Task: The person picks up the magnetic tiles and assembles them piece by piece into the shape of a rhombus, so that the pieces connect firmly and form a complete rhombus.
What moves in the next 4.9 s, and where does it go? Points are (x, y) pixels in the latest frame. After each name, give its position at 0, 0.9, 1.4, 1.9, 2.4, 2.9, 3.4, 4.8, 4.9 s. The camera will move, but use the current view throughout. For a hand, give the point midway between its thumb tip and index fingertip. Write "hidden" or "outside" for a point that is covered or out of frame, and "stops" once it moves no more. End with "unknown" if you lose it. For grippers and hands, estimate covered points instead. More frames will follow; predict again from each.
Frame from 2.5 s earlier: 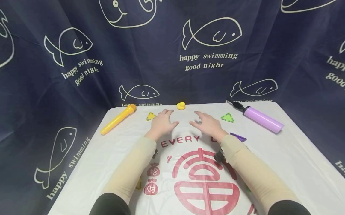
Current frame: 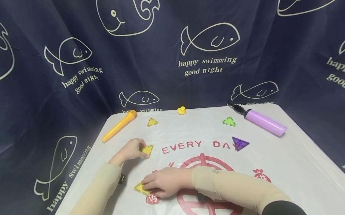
yellow triangular magnetic tile: (148, 150) (147, 151) (148, 150) (151, 148) (160, 146) (171, 147) (177, 147) (183, 144) (183, 144)
yellow triangular magnetic tile: (142, 189) (167, 166) (184, 153) (187, 148) stops
left hand: (150, 153) (150, 154) (150, 153) (153, 150) (160, 147) (171, 148) (177, 148) (186, 146) (186, 146)
right hand: (152, 193) (175, 171) (190, 159) (194, 155) (192, 154) (193, 149) stops

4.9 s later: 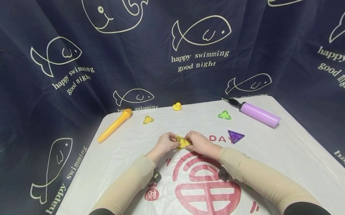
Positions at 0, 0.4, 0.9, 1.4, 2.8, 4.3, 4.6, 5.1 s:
yellow triangular magnetic tile: (178, 140) (179, 140) (178, 139) (174, 137) (174, 134) (175, 132) stops
yellow triangular magnetic tile: (184, 143) (184, 143) (182, 141) (179, 141) (177, 140) stops
yellow triangular magnetic tile: (148, 119) (148, 119) (148, 119) (148, 119) (147, 117) (161, 142) (163, 142) (167, 143)
left hand: (182, 142) (182, 143) (170, 140) (152, 131) (151, 120) (162, 142) (164, 142) (166, 142)
right hand: (188, 144) (188, 144) (186, 141) (186, 140) stops

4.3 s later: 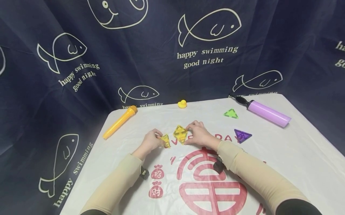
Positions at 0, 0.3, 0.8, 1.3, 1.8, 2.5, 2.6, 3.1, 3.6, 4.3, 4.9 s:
yellow triangular magnetic tile: (180, 130) (180, 130) (181, 131) (181, 132) (181, 131) (181, 131) (181, 131) (180, 134) (179, 134) (174, 135) (165, 134)
yellow triangular magnetic tile: (181, 137) (181, 138) (181, 138) (182, 138) (182, 138) (183, 139) (183, 138) (183, 138) (182, 139) (177, 139) (168, 137)
yellow triangular magnetic tile: (165, 141) (168, 141) (172, 141) (175, 139) (174, 138) (177, 138) (177, 138) (177, 138) (177, 139) (172, 139) (163, 137)
left hand: (166, 140) (168, 140) (171, 141) (172, 138) (175, 138) (179, 136) (179, 136) (179, 136) (180, 135) (179, 138) (170, 136)
right hand: (188, 137) (187, 138) (188, 139) (189, 140) (187, 138) (187, 139) (187, 139) (187, 139) (194, 140) (213, 140) (237, 139)

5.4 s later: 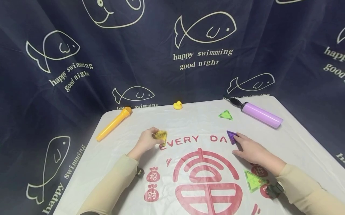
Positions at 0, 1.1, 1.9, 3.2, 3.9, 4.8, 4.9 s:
purple triangular magnetic tile: (232, 137) (201, 139) stops
green triangular magnetic tile: (253, 181) (253, 181) (253, 181) (247, 171) (233, 153) (214, 130) (211, 129)
left hand: (165, 137) (160, 140) (183, 160) (206, 153) stops
right hand: (237, 145) (210, 144) (244, 166) (246, 173) (234, 154) (219, 127) (216, 127)

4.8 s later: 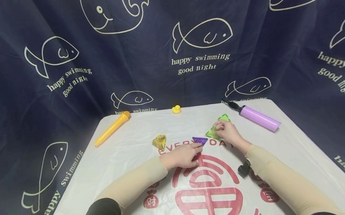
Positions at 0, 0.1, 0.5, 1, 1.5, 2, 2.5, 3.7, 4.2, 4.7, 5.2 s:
green triangular magnetic tile: (213, 133) (210, 133) (200, 134) stops
green triangular magnetic tile: (224, 118) (224, 118) (224, 118) (224, 118) (224, 118) (225, 119) (225, 120) (220, 140) (221, 138) stops
right hand: (218, 130) (215, 130) (205, 131) (204, 133) (207, 134) (226, 122) (230, 122) (226, 143) (223, 138) (223, 139) (223, 136)

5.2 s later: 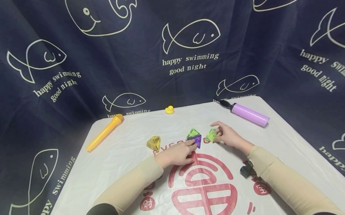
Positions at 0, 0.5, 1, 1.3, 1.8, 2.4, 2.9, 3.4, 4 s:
green triangular magnetic tile: (212, 136) (209, 137) (208, 138) (206, 138) (204, 138) (202, 138) (201, 138) stops
left hand: (199, 154) (199, 154) (200, 154) (199, 154) (199, 154) (199, 154) (199, 154) (197, 156) (160, 167)
right hand: (216, 133) (214, 136) (210, 138) (208, 138) (206, 140) (202, 138) stops

